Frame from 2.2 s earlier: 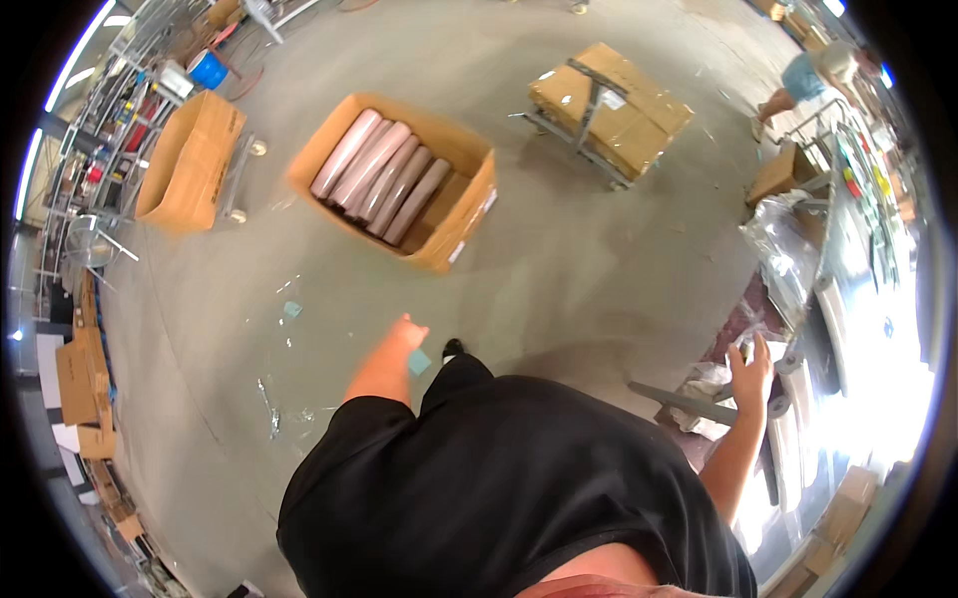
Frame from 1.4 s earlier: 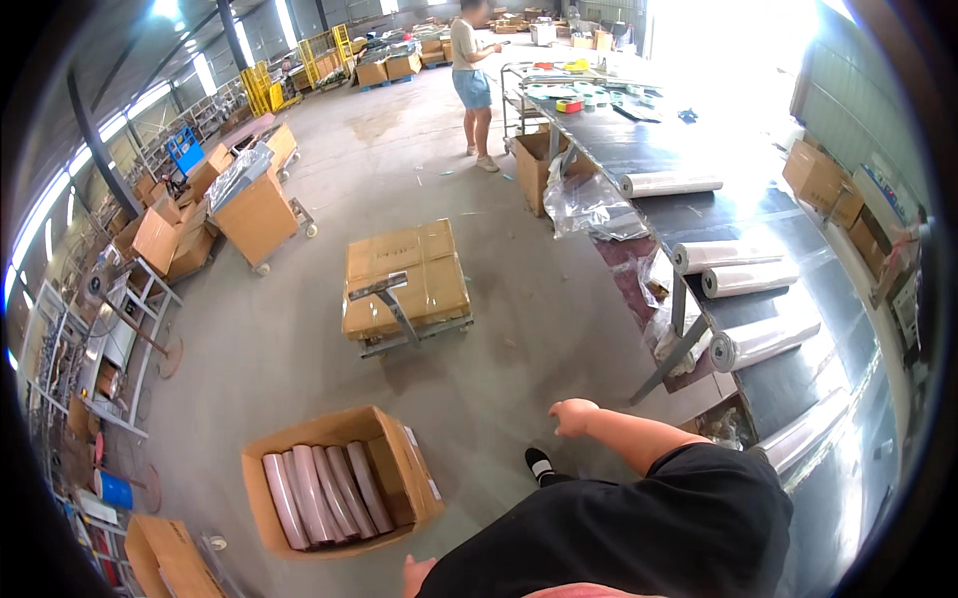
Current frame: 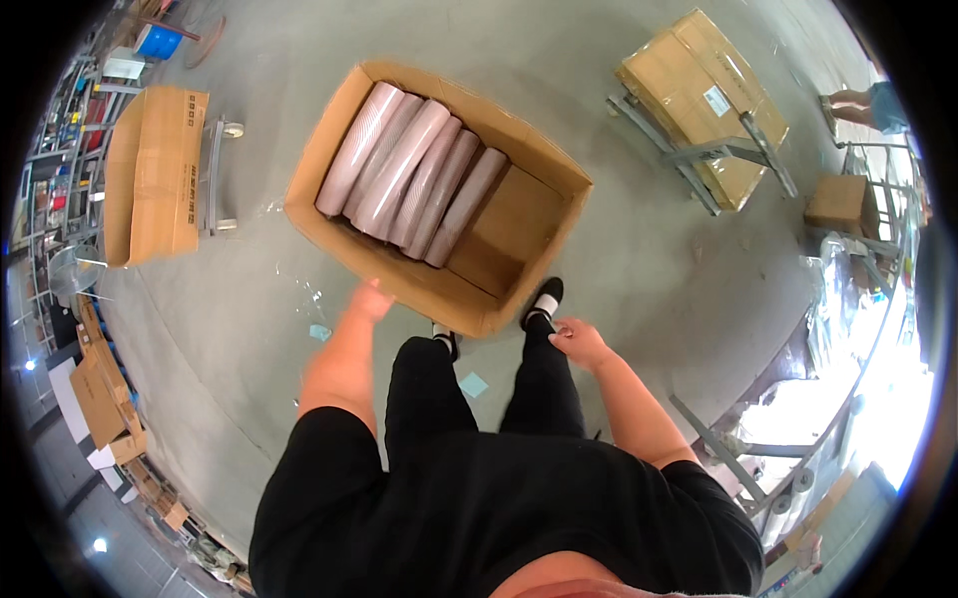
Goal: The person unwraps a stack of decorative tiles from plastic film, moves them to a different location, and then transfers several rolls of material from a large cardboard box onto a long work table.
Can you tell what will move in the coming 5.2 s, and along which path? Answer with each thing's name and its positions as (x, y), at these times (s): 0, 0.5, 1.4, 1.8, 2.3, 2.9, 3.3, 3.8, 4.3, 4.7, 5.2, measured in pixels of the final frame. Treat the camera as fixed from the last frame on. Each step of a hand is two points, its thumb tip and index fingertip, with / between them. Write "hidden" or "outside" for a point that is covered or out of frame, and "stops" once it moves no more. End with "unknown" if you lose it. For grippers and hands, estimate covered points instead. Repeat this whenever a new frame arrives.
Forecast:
pink wrapped roll: (400, 167) (416, 166) (490, 196) (478, 192) (491, 189) (496, 186) (498, 193) (550, 177) (761, 363) (768, 478) (811, 524)
pink wrapped roll: hidden hidden (431, 166) (431, 166) (432, 170) (449, 171) (445, 180) (466, 222) (688, 348) (766, 452) (823, 511)
pink wrapped roll: (425, 181) (425, 181) (425, 181) (451, 178) (471, 184) stops
pink wrapped roll: (445, 194) (445, 194) (480, 203) (512, 220) stops
left hand: (392, 297)/(374, 279) (420, 232)/(407, 216) (452, 253)/(460, 232) (452, 203)/(443, 190) (441, 195)/(437, 175) (468, 188)/(464, 166) (456, 188)/(429, 179) (451, 223)/(445, 199) (625, 390)/(670, 313) (769, 452)/(766, 422) (796, 509)/(816, 483)
right hand: (556, 336)/(560, 324) (483, 283)/(490, 279) (502, 260)/(512, 261) (500, 257)/(502, 263) (513, 258)/(510, 268) (515, 256)/(509, 266) (513, 260)/(508, 268) (541, 301)/(551, 252) (628, 483)/(688, 414) (692, 540)/(717, 477) (787, 540)/(802, 503)

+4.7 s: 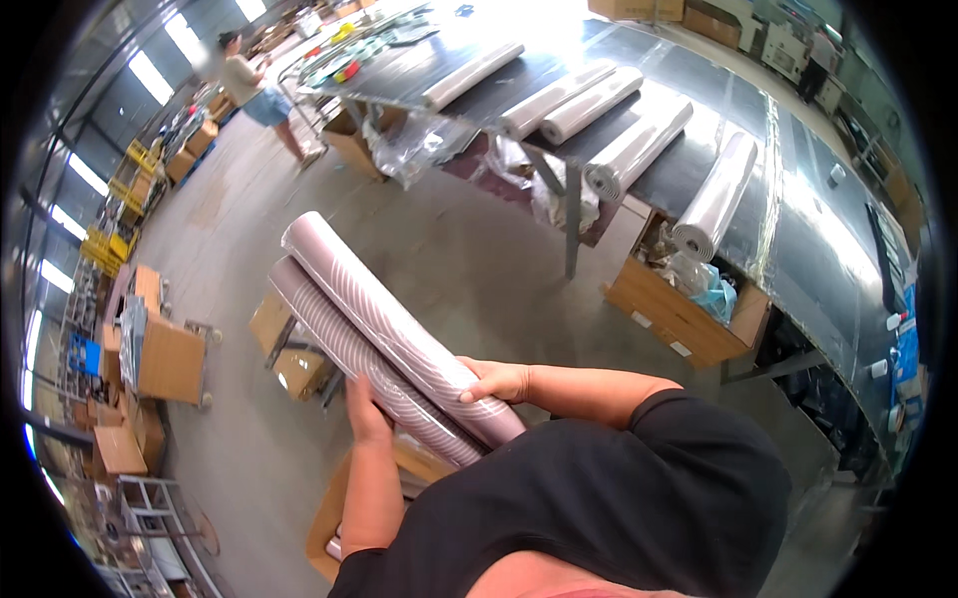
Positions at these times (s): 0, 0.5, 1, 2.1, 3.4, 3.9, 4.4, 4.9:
pink wrapped roll: (397, 329) (490, 125) (584, 70) hidden hidden hidden hidden hidden
pink wrapped roll: (367, 363) (457, 139) (500, 66) hidden hidden hidden hidden hidden
pink wrapped roll: (383, 539) (383, 539) (383, 539) (383, 539) (383, 539) (391, 529) (366, 535) (335, 541)
pink wrapped roll: (389, 509) (389, 509) (389, 509) (389, 509) (389, 509) (396, 506) (372, 517) (345, 512)
left hand: (355, 372)/(369, 356) (471, 184)/(455, 161) (498, 69)/(504, 65) (527, 177)/(529, 166) (436, 556)/(434, 563) (433, 530)/(425, 545) (378, 536)/(392, 529) (334, 543)/(343, 530)
right hand: (461, 401)/(434, 371) (507, 156)/(485, 157) (593, 76)/(608, 85) (567, 153)/(575, 127) (425, 486)/(426, 478) (443, 519)/(440, 501) (387, 500)/(401, 509) (335, 495)/(346, 512)

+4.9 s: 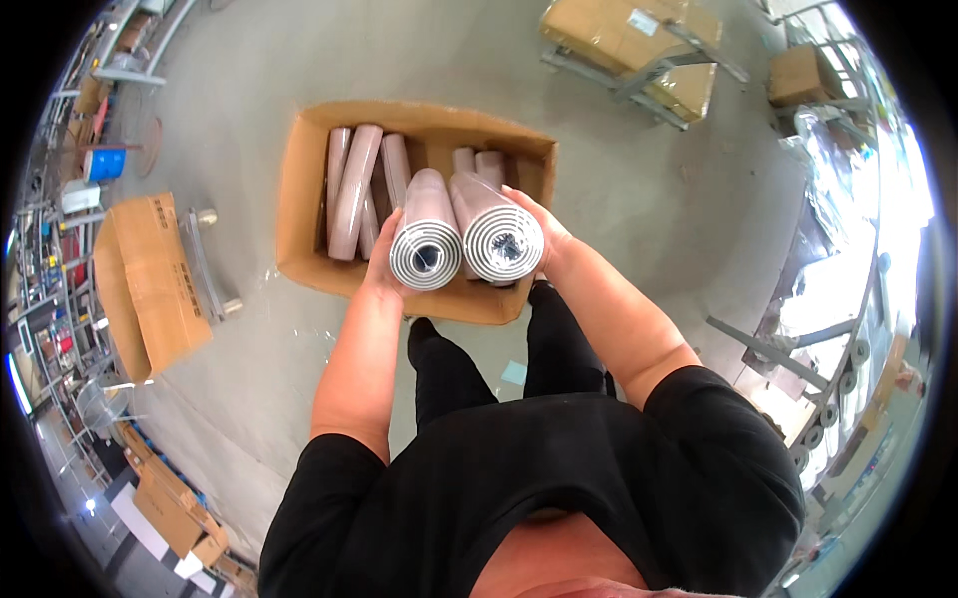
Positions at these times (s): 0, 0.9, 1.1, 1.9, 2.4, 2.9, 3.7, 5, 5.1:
pink wrapped roll: (427, 232) (799, 542) outside (797, 541) (797, 541) (797, 541) (821, 502) (839, 449) (839, 449)
pink wrapped roll: (491, 224) (760, 574) outside (761, 543) (768, 523) (762, 515) (807, 529) (828, 483) (828, 483)
left hand: (400, 209)/(436, 214) (766, 546)/(785, 493) (751, 584)/(768, 553) (773, 464)/(821, 433) (776, 422)/(802, 394) (757, 498)/(771, 487) (821, 501)/(821, 486) (544, 225)/(532, 219) (525, 268)/(497, 250)
right hand: (506, 188)/(476, 212) (724, 578)/(752, 549) outside/(728, 585) (748, 521)/(750, 532) (763, 505)/(769, 510) (760, 501)/(755, 497) (777, 542)/(775, 532) (788, 304)/(802, 279) (777, 301)/(790, 272)

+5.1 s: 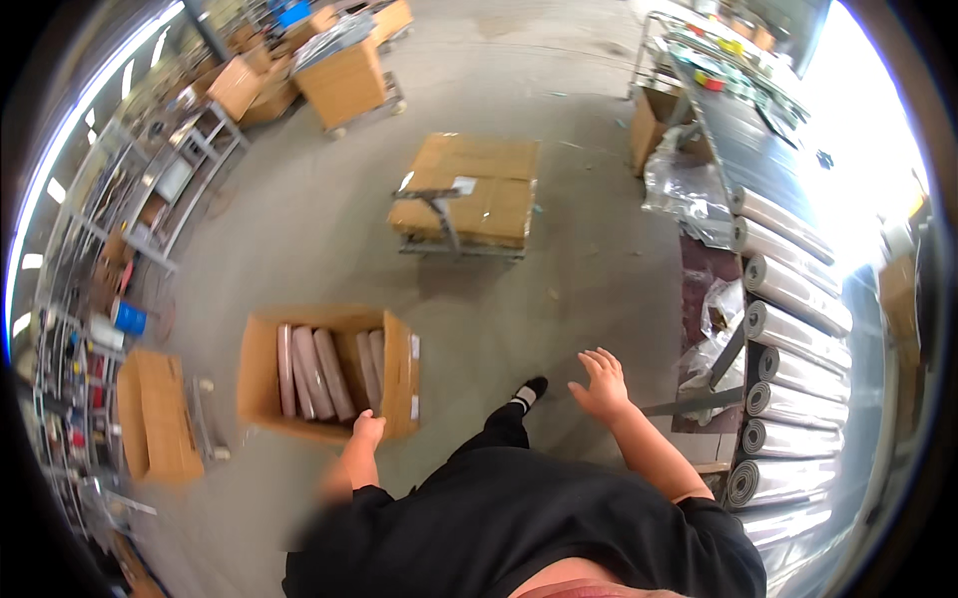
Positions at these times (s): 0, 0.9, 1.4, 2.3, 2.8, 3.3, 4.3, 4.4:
pink wrapped roll: (286, 371) (286, 371) (286, 371) (285, 361) (260, 362) (274, 362) (796, 351) (808, 352)
pink wrapped roll: hidden (299, 383) (299, 383) (302, 373) (280, 376) (302, 400) (560, 480) (573, 478)
left hand: (383, 420)/(371, 411) (299, 497)/(291, 492) (282, 416)/(276, 411) (297, 399)/(287, 393) (264, 375)/(274, 385) (269, 377)/(285, 392) (761, 374)/(786, 324) (776, 369)/(796, 322)
right hand: (574, 388)/(584, 357) (450, 455)/(461, 443) (375, 423)/(386, 418) (302, 421)/(316, 404) (290, 387)/(292, 396) (301, 424)/(317, 421) (526, 533)/(542, 505) (536, 529)/(550, 503)

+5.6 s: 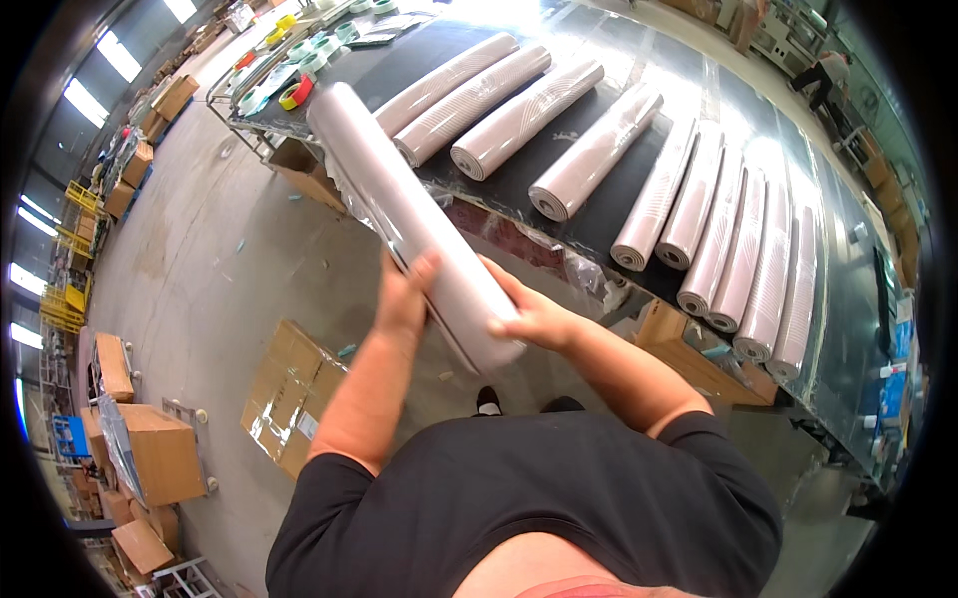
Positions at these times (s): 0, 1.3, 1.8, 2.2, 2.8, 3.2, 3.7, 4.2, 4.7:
pink wrapped roll: (458, 597) (458, 597) (458, 597) (458, 597) (458, 597) (458, 597) outside outside outside
pink wrapped roll: (474, 560) (474, 560) (474, 560) (474, 560) (466, 558) (473, 561) outside (470, 596) outside
pink wrapped roll: (474, 553) (474, 553) (474, 553) (474, 553) (486, 522) (483, 535) (474, 574) (472, 565) (469, 597)
left hand: (436, 262)/(413, 233) (485, 501)/(479, 509) (567, 571)/(572, 573) (528, 593)/(530, 594) (490, 556)/(485, 557) (493, 559)/(489, 559) outside outside/(476, 591) outside
right hand: (495, 331)/(480, 263) (472, 366)/(449, 363) (478, 456)/(471, 443) (469, 576)/(464, 565) (504, 535)/(505, 520) (496, 551)/(483, 534) (455, 567)/(467, 565) (449, 572)/(462, 575) (434, 597)/outside

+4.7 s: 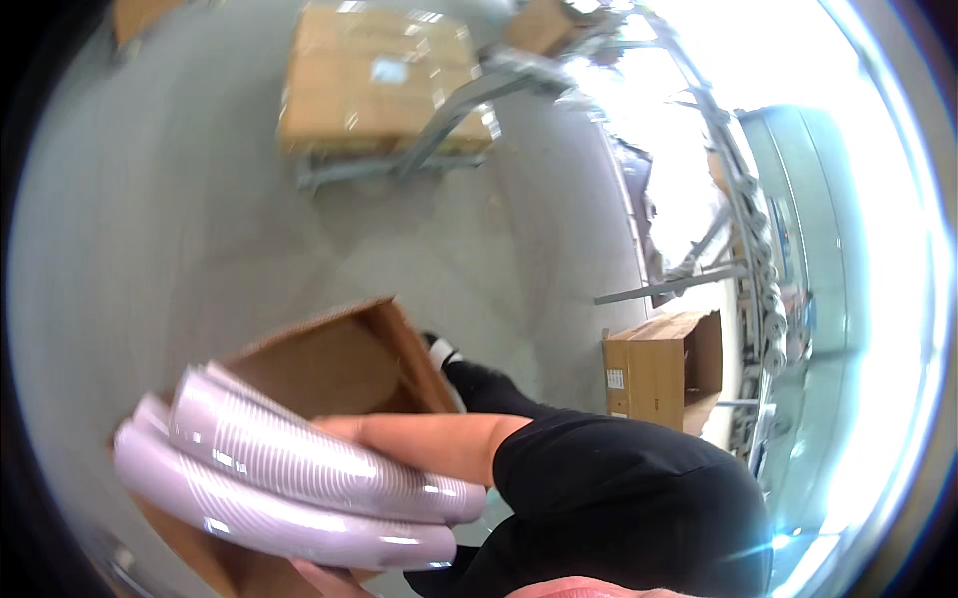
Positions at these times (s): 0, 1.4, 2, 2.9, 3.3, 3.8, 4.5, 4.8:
pink wrapped roll: (150, 416) (777, 390) (779, 390) (782, 368) stops
pink wrapped roll: (277, 508) (815, 356) (797, 401) (791, 253) (771, 239) stops
pink wrapped roll: (322, 456) (799, 382) (793, 425) (782, 394) stops
left hand: (270, 495)/(285, 467) (809, 352)/(801, 344) (809, 389)/(791, 389) (781, 256)/(782, 234) (758, 249)/(759, 230) (749, 195)/(743, 174) (698, 87)/(697, 79) (704, 86)/(699, 87)
right hand: (294, 402)/(292, 436) (814, 366)/(796, 355) (804, 418)/(794, 406) (789, 375)/(795, 380) (775, 303)/(777, 307) (779, 269)/(784, 272) (743, 156)/(748, 162) (731, 159)/(745, 180)

